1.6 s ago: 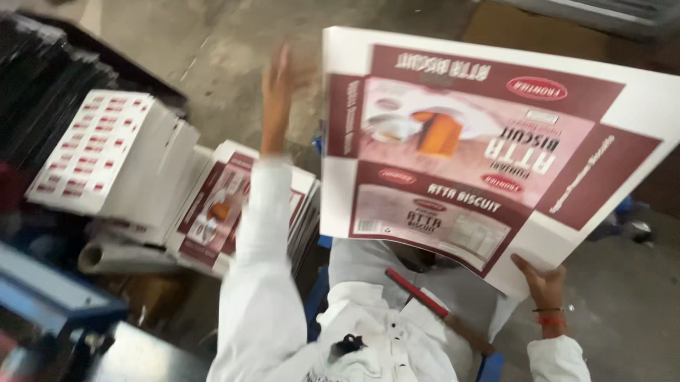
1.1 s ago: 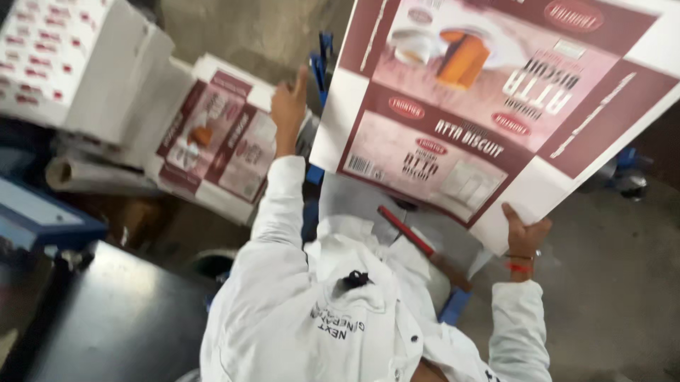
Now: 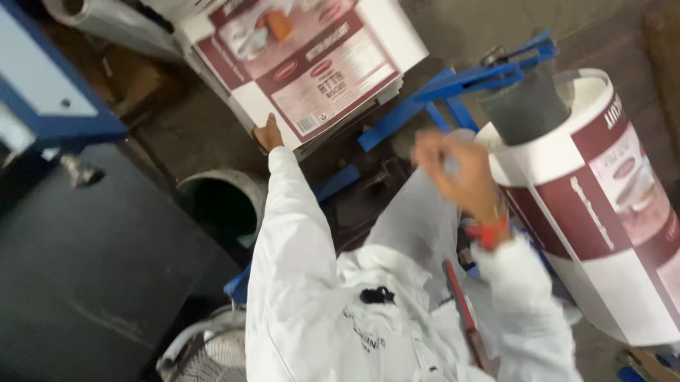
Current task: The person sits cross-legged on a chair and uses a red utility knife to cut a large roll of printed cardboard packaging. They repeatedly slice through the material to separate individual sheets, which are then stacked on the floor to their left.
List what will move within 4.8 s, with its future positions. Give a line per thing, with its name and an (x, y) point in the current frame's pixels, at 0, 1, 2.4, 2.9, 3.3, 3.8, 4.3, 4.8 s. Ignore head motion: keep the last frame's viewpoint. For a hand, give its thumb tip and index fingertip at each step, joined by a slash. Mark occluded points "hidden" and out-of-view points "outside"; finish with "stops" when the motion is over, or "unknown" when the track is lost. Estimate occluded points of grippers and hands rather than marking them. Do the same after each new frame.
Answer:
first bunch of printed biscuit carton sheets: (297, 53) (350, 28) stops
red utility knife: (465, 313) (493, 260) (542, 280) (613, 271) (621, 267) (576, 229) (634, 260) (631, 248)
large roll of printed cardboard: (600, 212) (600, 212) (639, 153) (598, 137) (592, 132) (595, 130) (587, 127) (605, 142)
left hand: (269, 103)/(256, 114) (602, 91)/(610, 60) (661, 70)/(674, 39) outside (669, 166)/outside (641, 135)/outside (646, 128)/outside outside
right hand: (424, 157)/(428, 148) (504, 286)/(512, 277) (568, 296)/(553, 292) (645, 293)/(639, 278) (646, 283)/(633, 275) (626, 235)/(616, 230) (662, 266)/(656, 265) (667, 257)/(662, 249)

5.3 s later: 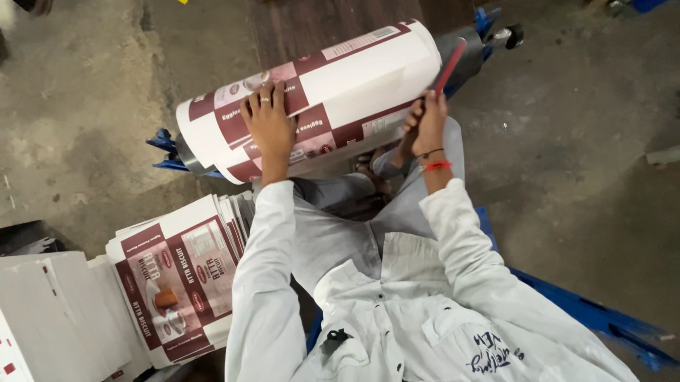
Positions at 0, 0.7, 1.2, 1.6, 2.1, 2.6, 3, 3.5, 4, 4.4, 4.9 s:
red utility knife: (431, 101) (428, 95) (369, 150) (439, 92) (373, 134) (419, 106) (375, 122) (391, 130) (416, 95) (401, 122) (367, 137)
large roll of printed cardboard: (310, 101) (313, 99) (310, 99) (315, 96) (320, 100) (319, 99) (316, 101) (325, 92) stops
second bunch of printed biscuit carton sheets: (306, 76) (302, 64) (306, 87) (309, 63) (305, 68) (306, 75) (297, 63) (317, 72) (298, 55) (312, 79) (294, 65)
left hand: (290, 109)/(279, 81) (269, 78)/(269, 57) (301, 131)/(290, 99) (290, 87)/(286, 57) (284, 87)/(276, 61) (296, 108)/(284, 76) (282, 87)/(276, 61) (305, 112)/(296, 87) (275, 74)/(270, 52) (295, 112)/(290, 85) (276, 88)/(270, 65)
right hand: (430, 90)/(420, 96) (426, 82)/(420, 91) (368, 121)/(364, 133) (436, 78)/(427, 87) (378, 121)/(373, 130) (419, 83)/(409, 94) (375, 114)/(373, 123) (394, 101)/(391, 112) (414, 82)/(409, 93) (406, 95)/(399, 107) (362, 132)/(360, 141)

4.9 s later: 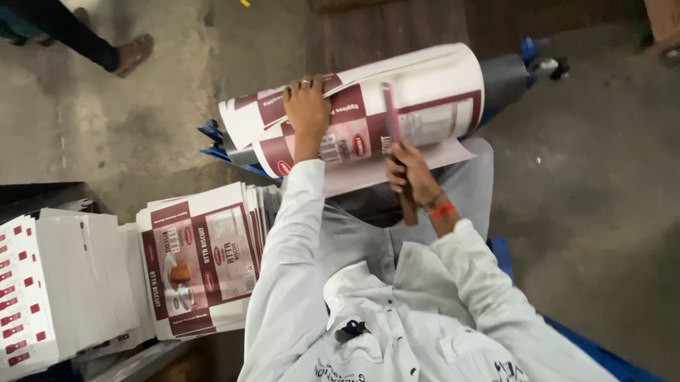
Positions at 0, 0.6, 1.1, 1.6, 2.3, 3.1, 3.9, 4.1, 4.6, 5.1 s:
red utility knife: (398, 154) (444, 143) (460, 131) (398, 151) (388, 179) (374, 182) (393, 167) (445, 152) (507, 94) (471, 173)
second bunch of printed biscuit carton sheets: (340, 81) (340, 86) (346, 91) (335, 86) (346, 99) (338, 104) (350, 105) (346, 100) (346, 99) (341, 102)
left hand: (321, 99)/(318, 78) (324, 107)/(318, 82) (325, 116)/(323, 91) (313, 119)/(309, 88) (329, 139)/(320, 106) (321, 149)/(320, 117) (325, 138)/(328, 112) (323, 144)/(325, 114) (324, 141)/(323, 110) (320, 143)/(316, 111)
right hand: (394, 149)/(392, 157) (445, 132)/(440, 143) (455, 121)/(446, 127) (406, 140)/(401, 149) (386, 152)/(380, 163) (368, 158)/(366, 169) (404, 136)/(398, 145) (433, 137)/(434, 145) (495, 99)/(499, 98) (477, 178)/(478, 175)

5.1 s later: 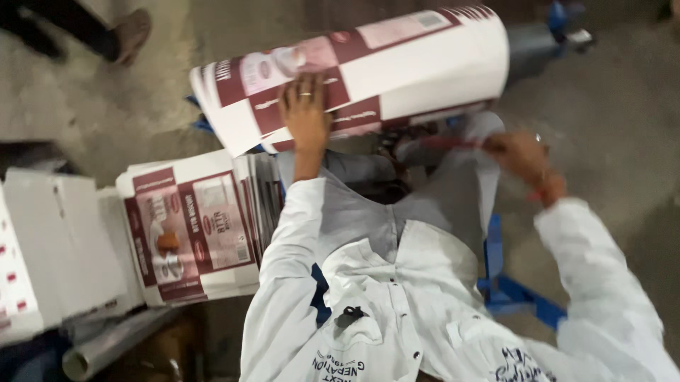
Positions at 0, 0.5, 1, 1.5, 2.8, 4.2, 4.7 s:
red utility knife: (478, 144) (411, 247) (430, 244) stops
large roll of printed cardboard: (359, 85) (316, 102) (303, 113) (344, 72) stops
second bunch of printed biscuit carton sheets: (345, 62) (342, 59) (339, 64) (357, 90) (398, 97) (370, 76) (384, 97)
left hand: (320, 108)/(317, 71) (320, 104)/(315, 69) (322, 112)/(318, 77) (339, 168)/(340, 138) (282, 156)/(284, 152) (339, 176)/(347, 162) (317, 202)/(315, 197)
right hand: (484, 151)/(485, 147) (431, 249)/(424, 234) (467, 167)/(456, 165) (500, 64)/(484, 65) (497, 153)/(490, 136) (427, 162)/(418, 149) (420, 267)/(415, 275)

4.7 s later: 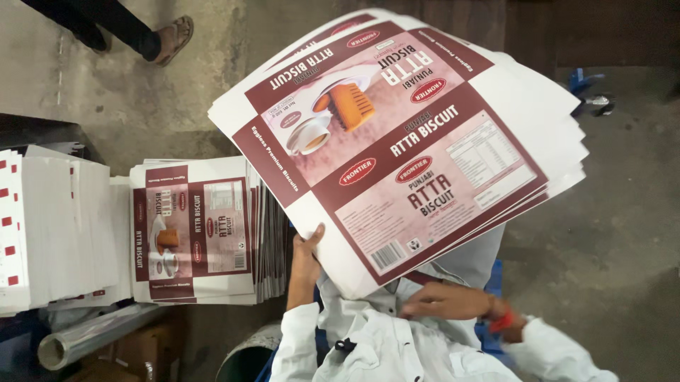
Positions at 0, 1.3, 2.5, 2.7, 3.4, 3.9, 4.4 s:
second bunch of printed biscuit carton sheets: (398, 143) (408, 144) (408, 176) (410, 179) (403, 185) (398, 174) (447, 126)
left hand: (321, 227)/(318, 224) (231, 122)/(254, 112) (162, 31)/(194, 56) (147, 31)/(188, 72) (274, 187)/(278, 132) (303, 185)/(278, 165) (422, 176)/(440, 172)
right hand: (413, 306)/(407, 315) (541, 152)/(529, 141) outside/(644, 31) outside/(637, 38) (546, 171)/(527, 145) (573, 172)/(578, 141) (485, 162)/(457, 139)

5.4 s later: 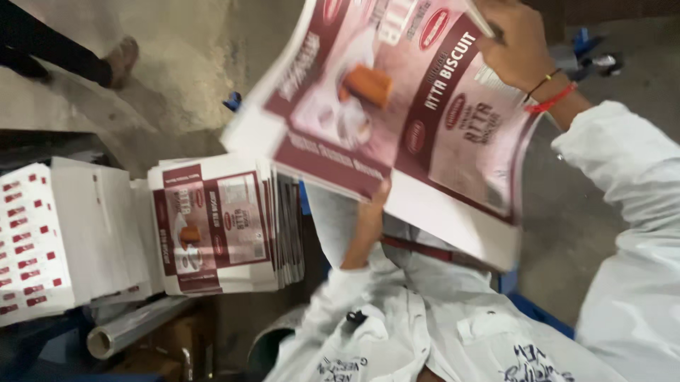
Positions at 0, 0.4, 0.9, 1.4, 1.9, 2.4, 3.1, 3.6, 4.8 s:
red utility knife: (438, 253) (438, 253) (438, 253) (438, 253) (438, 253) (438, 253) (438, 253) (400, 278) (415, 257)
second bunch of printed biscuit carton sheets: (398, 106) (456, 112) (410, 106) (407, 106) (351, 109) (205, 236) (210, 250) (168, 266) (168, 266)
left hand: (386, 187)/(390, 183) (374, 55)/(342, 22) (274, 139)/(268, 134) (322, 194)/(316, 186) (309, 211)/(302, 207) (256, 279)/(254, 281) (234, 288)/(232, 296) (235, 246)/(230, 245) (318, 172)/(312, 166)
right hand: (486, 42)/(481, 24) (529, 132)/(537, 108) (548, 144)/(550, 141) (494, 184)/(499, 175) (480, 161)/(492, 153) (257, 194)/(253, 180) (360, 250)/(358, 245) (401, 289)/(406, 269) (401, 265)/(404, 260)

